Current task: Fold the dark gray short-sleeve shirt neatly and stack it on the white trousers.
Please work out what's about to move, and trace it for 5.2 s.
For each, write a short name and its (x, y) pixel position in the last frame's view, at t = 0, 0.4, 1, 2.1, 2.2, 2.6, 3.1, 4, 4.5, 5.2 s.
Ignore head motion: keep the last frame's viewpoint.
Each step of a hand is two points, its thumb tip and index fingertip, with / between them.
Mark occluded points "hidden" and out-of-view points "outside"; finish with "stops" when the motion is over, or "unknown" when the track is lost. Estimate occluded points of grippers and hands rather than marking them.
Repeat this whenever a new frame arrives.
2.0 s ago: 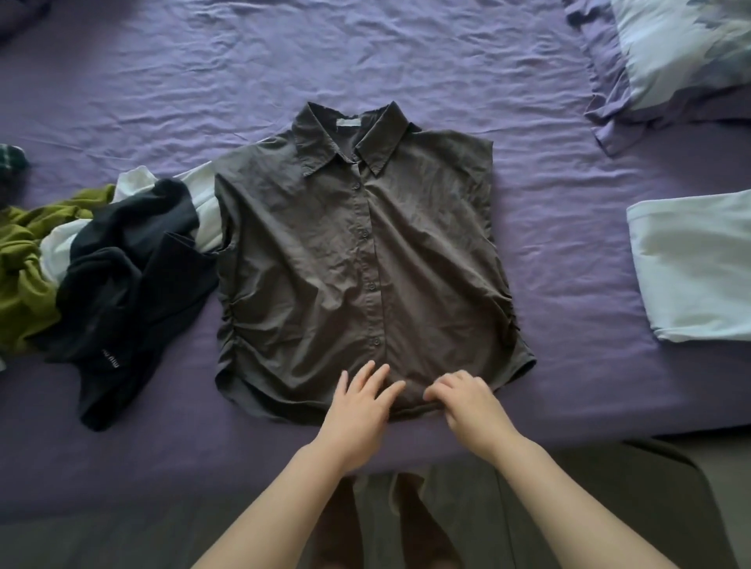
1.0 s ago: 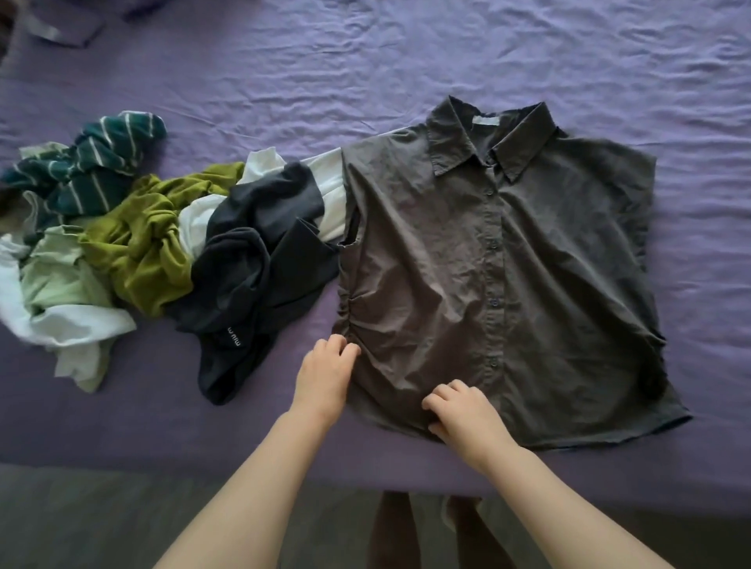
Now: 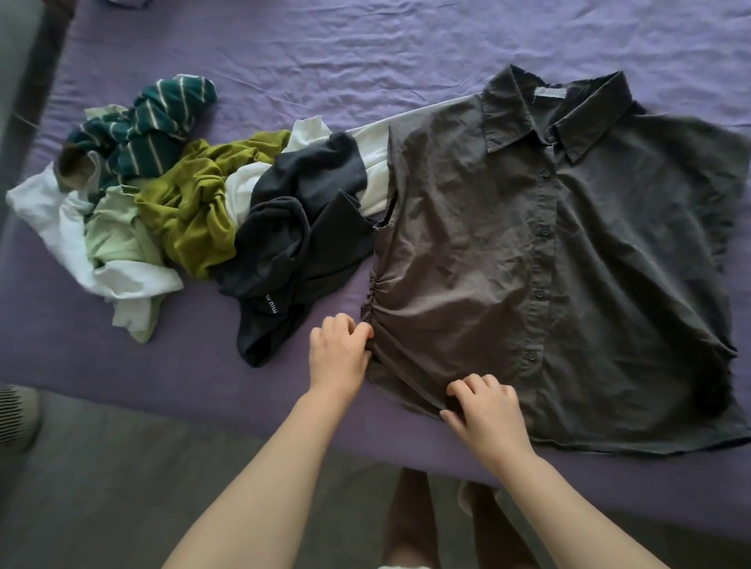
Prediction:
dark gray button-up shirt: (546, 267) (547, 265) (543, 263) (573, 207) (570, 199) (574, 158) (564, 171) (547, 177) (622, 204) (646, 218)
left hand: (360, 362)/(363, 343) (341, 356)/(349, 354) (474, 422)/(482, 401) (537, 223)/(508, 217) (540, 177)/(519, 173) (544, 65)/(532, 59) (589, 125)/(581, 116) (652, 250)/(634, 216) (690, 268)/(673, 231) (575, 289)/(568, 243)
right hand: (442, 416)/(450, 397) (450, 411)/(430, 391) (514, 459)/(499, 426) (602, 249)/(620, 242) (607, 192)/(621, 187) (620, 76)/(643, 63) (578, 112)/(606, 93) (714, 207)/outside outside (642, 283)/(644, 250)

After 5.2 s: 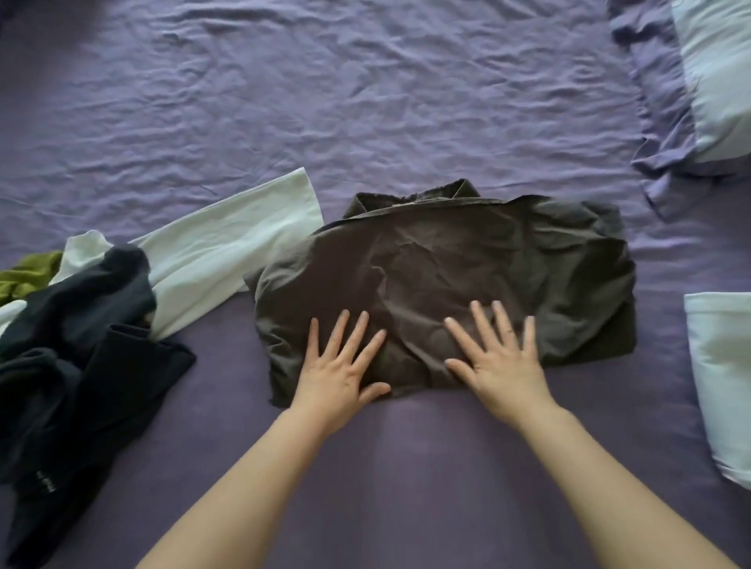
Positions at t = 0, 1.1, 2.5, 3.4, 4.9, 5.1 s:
dark gray button-up shirt: (440, 291) (463, 296) (495, 298) (569, 329) outside outside
left hand: (387, 379)/(378, 327) (270, 246)/(257, 247) (528, 284)/(512, 235) (516, 284)/(536, 294) outside outside
right hand: (447, 359)/(449, 319) (291, 283)/(306, 231) (549, 264)/(573, 223) (742, 303)/outside outside outside

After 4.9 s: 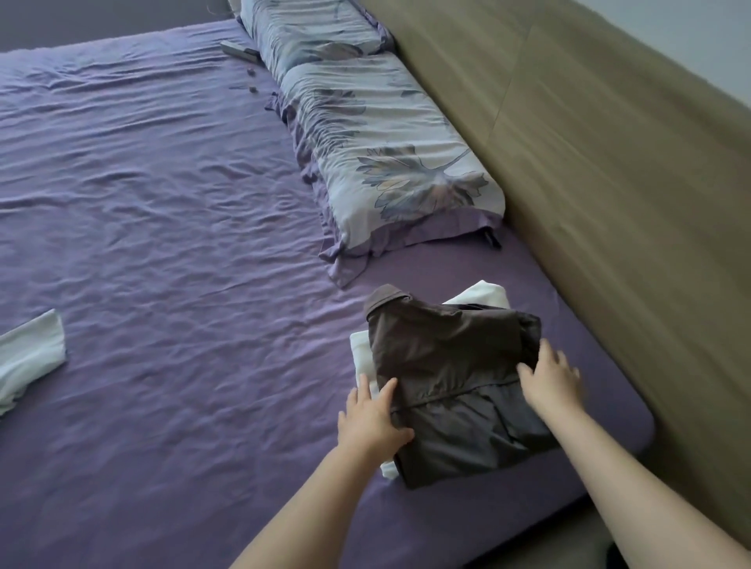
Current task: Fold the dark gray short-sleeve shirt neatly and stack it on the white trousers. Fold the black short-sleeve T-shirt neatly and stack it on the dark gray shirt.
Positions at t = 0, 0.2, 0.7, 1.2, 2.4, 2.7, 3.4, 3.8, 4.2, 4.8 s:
dark gray button-up shirt: (460, 387) (457, 382) (443, 344) (443, 344) (443, 344) (443, 344) (443, 344) (443, 344) (443, 344) hidden
left hand: (411, 429)/(391, 373) (373, 426)/(360, 387) outside/(153, 554) outside outside outside outside unknown
right hand: (520, 361)/(543, 339) (481, 363)/(494, 331) (235, 512)/(255, 468) outside outside outside outside unknown

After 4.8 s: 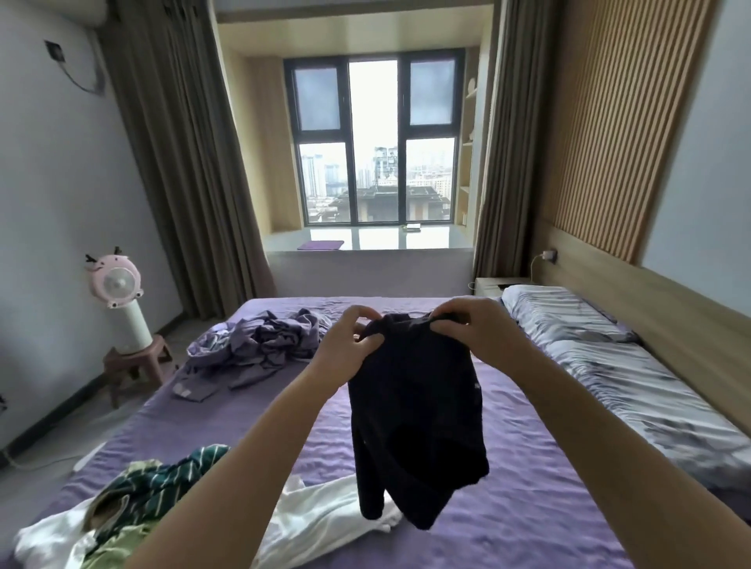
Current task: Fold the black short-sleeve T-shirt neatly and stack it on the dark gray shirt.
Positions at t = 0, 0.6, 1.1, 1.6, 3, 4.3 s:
black short-sleeve T-shirt: (417, 413) (396, 405) (357, 394) (340, 385) (347, 394) (366, 419)
left hand: (381, 337)/(383, 320) (369, 347)/(360, 348) (354, 268)/(353, 270) (320, 258)/(320, 262) (349, 296)/(359, 290) (345, 363)/(345, 370)
right hand: (431, 325)/(427, 319) (393, 271)/(399, 277) (413, 274)/(421, 287) (410, 285)/(403, 287) (403, 281)/(395, 282) (381, 305)/(381, 307)

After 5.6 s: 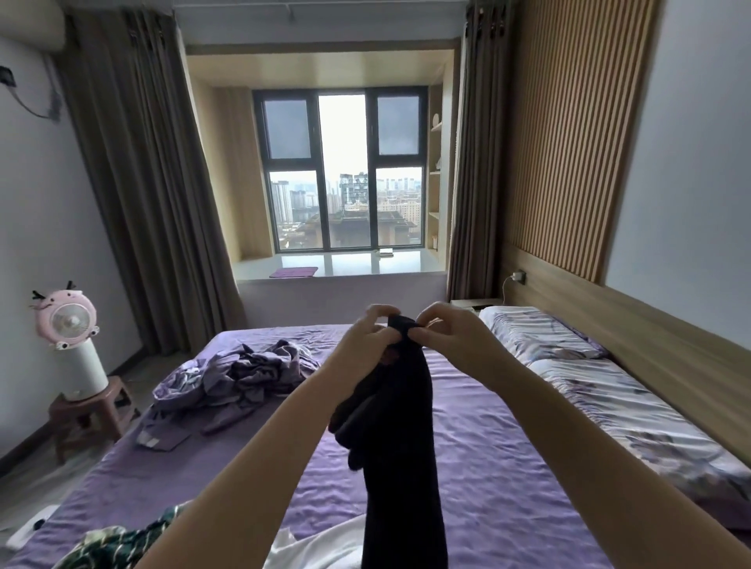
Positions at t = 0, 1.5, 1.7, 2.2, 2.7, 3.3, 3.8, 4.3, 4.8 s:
black short-sleeve T-shirt: (397, 446) (438, 505) (422, 529) outside outside outside outside outside outside
left hand: (402, 332)/(402, 312) (334, 352)/(332, 367) (330, 362)/(325, 393) (296, 436)/(292, 438) outside outside outside (389, 548)/(381, 552) (388, 530)/(382, 520)
right hand: (409, 333)/(415, 330) (513, 396)/(492, 385) (504, 408)/(503, 392) (551, 426)/(530, 420) outside outside (508, 550)/(525, 558) (491, 565)/(498, 555) (493, 529)/(502, 527)

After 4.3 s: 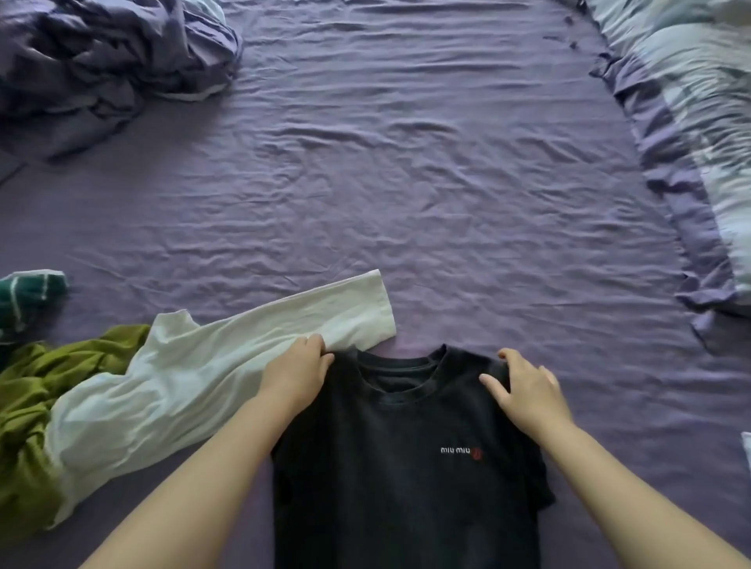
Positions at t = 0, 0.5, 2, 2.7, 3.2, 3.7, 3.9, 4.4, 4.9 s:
black short-sleeve T-shirt: (405, 475) (410, 445) (414, 477) (399, 487) (394, 485) (385, 483) (383, 482) (394, 485) (404, 471)
left hand: (331, 351)/(319, 355) (332, 325)/(324, 313) (486, 397)/(481, 345) (326, 370)/(330, 329) (265, 369)/(266, 355) (255, 355)/(247, 331) (251, 373)/(248, 360) (283, 441)/(282, 435) (283, 412)/(252, 401)
right hand: (486, 374)/(499, 358) (502, 329)/(516, 325) (509, 416)/(522, 365) (400, 423)/(402, 379) (307, 402)/(305, 360) (260, 391)/(278, 383) (272, 381)/(274, 384) (289, 375)/(287, 380) (299, 414)/(302, 359)

